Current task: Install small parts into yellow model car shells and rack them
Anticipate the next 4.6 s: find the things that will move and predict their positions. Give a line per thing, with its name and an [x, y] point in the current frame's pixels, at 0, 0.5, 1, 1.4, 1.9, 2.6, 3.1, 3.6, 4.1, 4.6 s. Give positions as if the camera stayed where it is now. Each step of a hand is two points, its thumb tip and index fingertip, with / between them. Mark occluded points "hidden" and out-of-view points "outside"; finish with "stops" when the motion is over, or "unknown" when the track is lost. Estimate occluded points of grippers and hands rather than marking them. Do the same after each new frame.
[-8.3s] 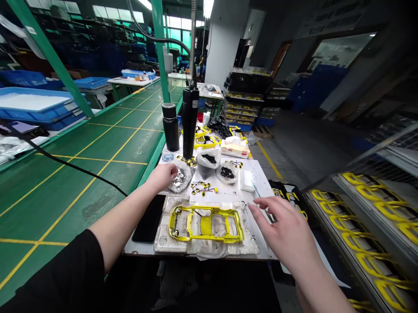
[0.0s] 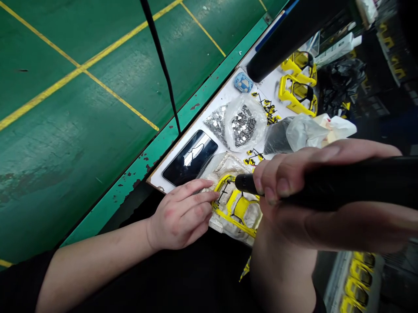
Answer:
black electric screwdriver: [336, 184] [313, 190] [320, 188] [379, 211] hidden hidden hidden [362, 287] [345, 268] [317, 250]
left hand: [207, 214]/[213, 212] [208, 215]/[213, 213] [208, 214]/[216, 213] [206, 213]/[215, 213] [213, 217]/[212, 217] [214, 218]/[212, 216] [215, 219]/[213, 216] [217, 223]/[214, 215] [220, 223]/[217, 202] [219, 223]/[217, 201]

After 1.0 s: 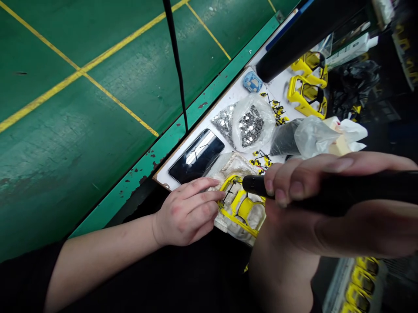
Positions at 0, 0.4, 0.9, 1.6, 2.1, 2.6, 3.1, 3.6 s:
black electric screwdriver: [340, 191] hidden hidden hidden hidden hidden [366, 273] [336, 254]
left hand: [213, 213]/[222, 212] [212, 211]/[221, 212] [218, 216]/[218, 216] [220, 217]/[218, 215] [220, 218]/[218, 214] [223, 222]/[220, 214] [225, 223]/[223, 201] [225, 223]/[223, 200]

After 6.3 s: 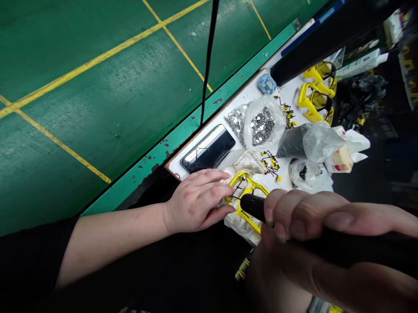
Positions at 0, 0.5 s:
black electric screwdriver: [341, 240] [387, 254]

